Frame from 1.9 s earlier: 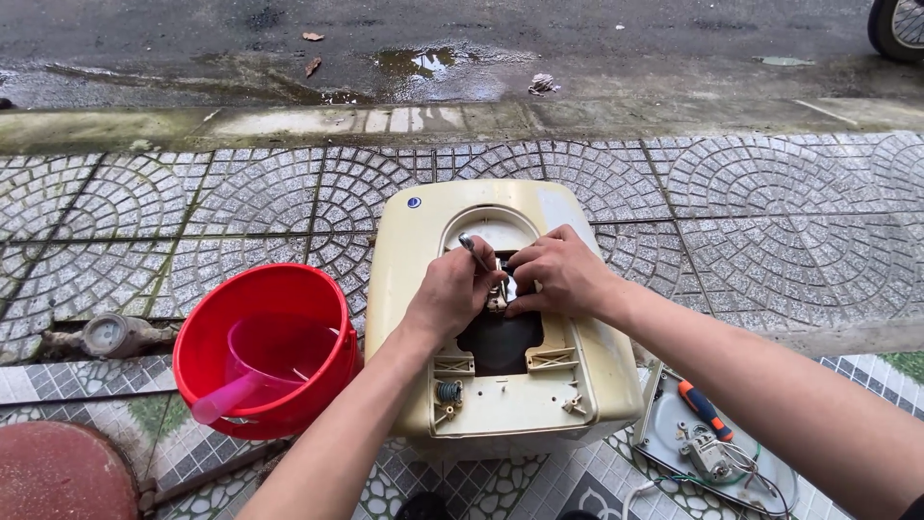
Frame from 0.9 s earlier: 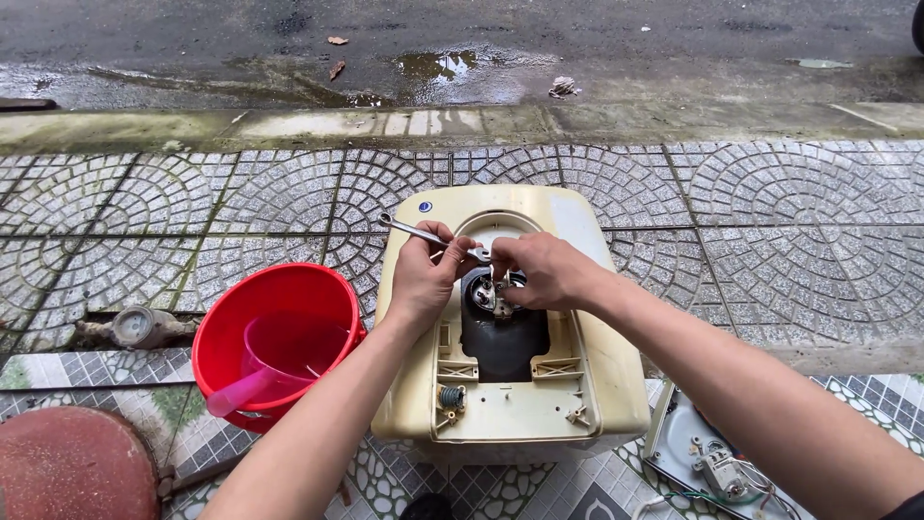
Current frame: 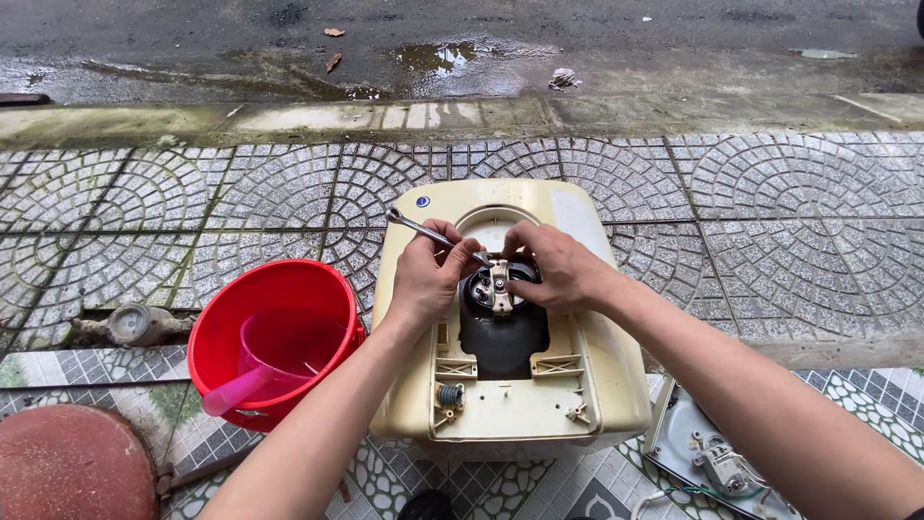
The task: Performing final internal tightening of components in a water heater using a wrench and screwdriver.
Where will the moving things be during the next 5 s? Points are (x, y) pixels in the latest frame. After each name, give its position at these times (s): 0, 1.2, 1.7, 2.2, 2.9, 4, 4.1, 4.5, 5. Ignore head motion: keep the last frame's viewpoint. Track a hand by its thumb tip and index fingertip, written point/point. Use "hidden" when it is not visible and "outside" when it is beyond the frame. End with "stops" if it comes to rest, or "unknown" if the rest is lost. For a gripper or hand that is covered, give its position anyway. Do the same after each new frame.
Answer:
silver combination wrench: (437, 237) (478, 244) (447, 235) (443, 234) (487, 267) (443, 232) (442, 232) (443, 233) (484, 265)
left hand: (477, 237)/(461, 241) (503, 264)/(492, 258) (485, 240)/(467, 239) (474, 232)/(461, 236) (509, 277)/(493, 270) (477, 229)/(462, 233) (476, 229)/(461, 234) (478, 231)/(465, 237) (512, 275)/(495, 271)
right hand: (511, 286)/(512, 253) (522, 292)/(529, 295) (521, 285)/(525, 272) (503, 287)/(504, 270) (524, 287)/(519, 271) (508, 290)/(502, 273) (506, 289)/(501, 271) (503, 282)/(503, 255) (527, 280)/(526, 243)

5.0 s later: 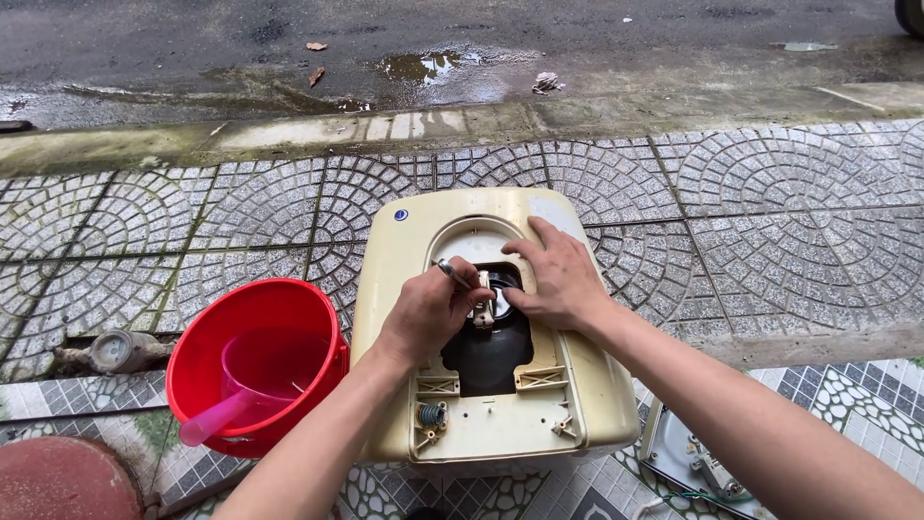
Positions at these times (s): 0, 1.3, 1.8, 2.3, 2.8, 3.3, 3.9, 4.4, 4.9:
silver combination wrench: (459, 280) (452, 273) (410, 253) (431, 266) (462, 294) (447, 273) (430, 257) stops
left hand: (488, 289)/(471, 285) (481, 285)/(463, 278) (436, 245)/(427, 252) (451, 264)/(439, 262) (486, 293)/(467, 286) (473, 278)/(460, 274) (456, 261)/(447, 259) (456, 274)/(443, 266) (455, 278)/(445, 269)
right hand: (506, 292)/(504, 254) (507, 288)/(509, 260) (485, 300)/(475, 272) (492, 289)/(487, 261) (496, 302)/(495, 284) (494, 304)/(493, 285) (483, 307)/(482, 289) (476, 306)/(485, 297) (482, 301)/(484, 294)

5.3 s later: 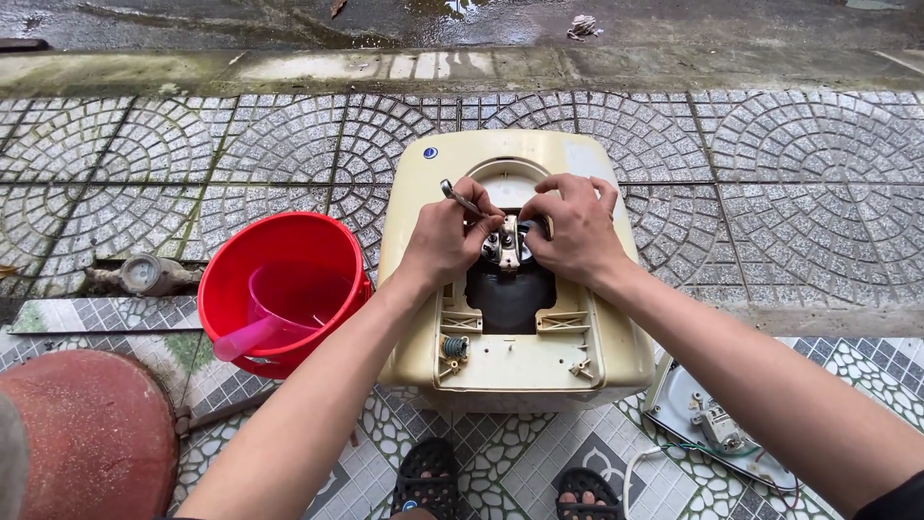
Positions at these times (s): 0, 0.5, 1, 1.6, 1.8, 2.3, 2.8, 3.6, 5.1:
silver combination wrench: (471, 207) (467, 210) (480, 214) (448, 193) (447, 192) (453, 194) (459, 199) (475, 215) (447, 190)
left hand: (498, 218)/(485, 212) (498, 223)/(482, 217) (506, 229)/(494, 220) (482, 197)/(467, 193) (478, 195)/(463, 192) (483, 196)/(469, 194) (489, 205)/(474, 204) (505, 227)/(493, 220) (475, 189)/(458, 184)
right hand: (536, 229)/(525, 220) (532, 234)/(525, 230) (531, 236)/(528, 231) (519, 240)/(512, 222) (513, 250)/(502, 212) (506, 244)/(499, 208) (531, 227)/(524, 196) (541, 220)/(528, 214) (509, 239)/(511, 221)

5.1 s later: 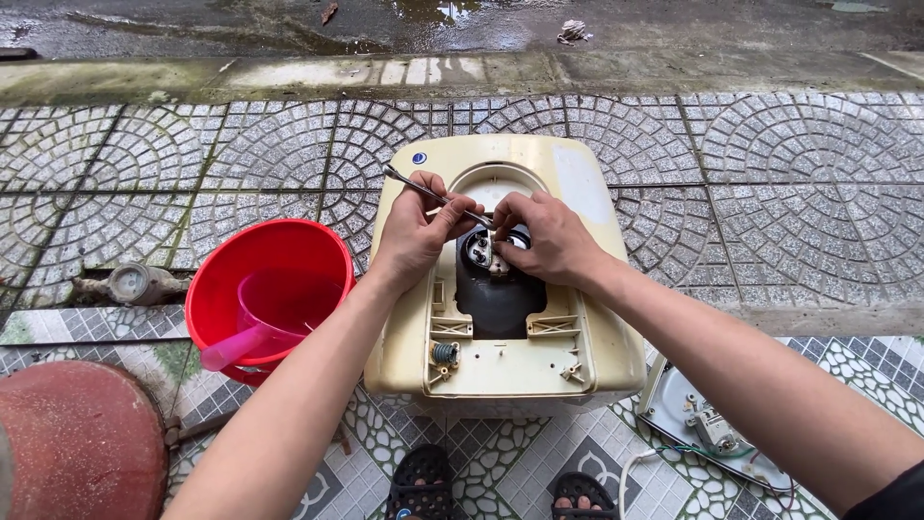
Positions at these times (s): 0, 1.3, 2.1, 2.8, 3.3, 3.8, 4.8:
silver combination wrench: (436, 198) (462, 208) (441, 199) (476, 220) (471, 210) (453, 202) (450, 200)
left hand: (464, 196)/(447, 192) (484, 216)/(478, 213) (472, 198)/(457, 196) (500, 229)/(489, 227) (492, 220)/(487, 217) (476, 205)/(465, 204) (475, 202)/(464, 203)
right hand: (499, 246)/(501, 228) (521, 242)/(507, 224) (496, 249)/(507, 234) stops

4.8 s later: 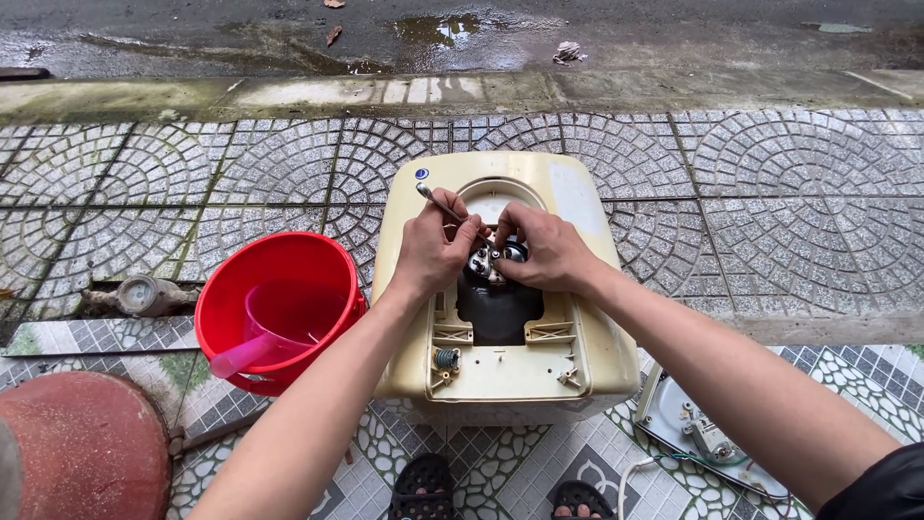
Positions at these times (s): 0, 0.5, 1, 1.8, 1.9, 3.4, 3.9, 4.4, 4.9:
silver combination wrench: (452, 212) (476, 231) (466, 221) (450, 210) (450, 210) (469, 215) (458, 221) (469, 228) (464, 211)
left hand: (475, 215)/(465, 216) (496, 234)/(483, 234) (488, 225)/(481, 224) (478, 210)/(467, 213) (477, 209)/(466, 213) (489, 229)/(483, 227) (488, 232)/(475, 231) (496, 238)/(483, 234) (487, 229)/(481, 225)
right hand: (499, 262)/(502, 241) (501, 265)/(504, 240) (504, 263)/(507, 240) (498, 258)/(508, 236) (498, 258)/(508, 237) (518, 250)/(517, 235) stops

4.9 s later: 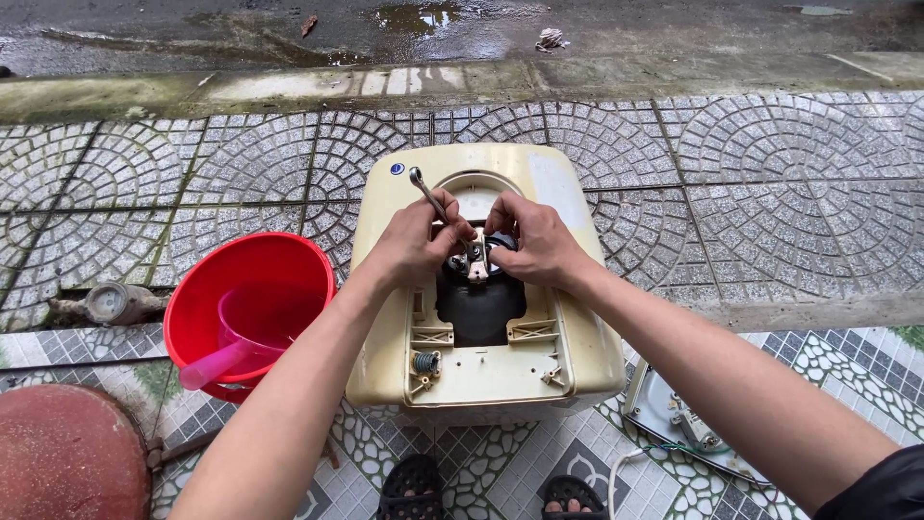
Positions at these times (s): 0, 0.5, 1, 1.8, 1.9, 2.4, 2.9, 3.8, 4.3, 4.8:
silver combination wrench: (439, 208) (441, 213) (456, 200) (450, 201) (453, 202) (473, 204) (480, 199) (402, 190) (402, 192) (416, 199)
left hand: (464, 227)/(458, 222) (465, 229)/(456, 224) (468, 226)/(468, 219) (468, 223)/(462, 215) (470, 222)/(462, 214) (481, 229)/(480, 220) (481, 224)/(486, 223) (425, 183)/(419, 189) (425, 182)/(420, 188) (445, 196)/(435, 201)
right hand: (499, 248)/(496, 232) (499, 248)/(495, 232) (496, 248)/(493, 232) (495, 246)/(493, 230) (494, 246)/(492, 230) (493, 246)/(492, 230) (493, 244)/(496, 230) (479, 255)/(482, 241) (479, 256)/(483, 246) (488, 248)/(493, 246)

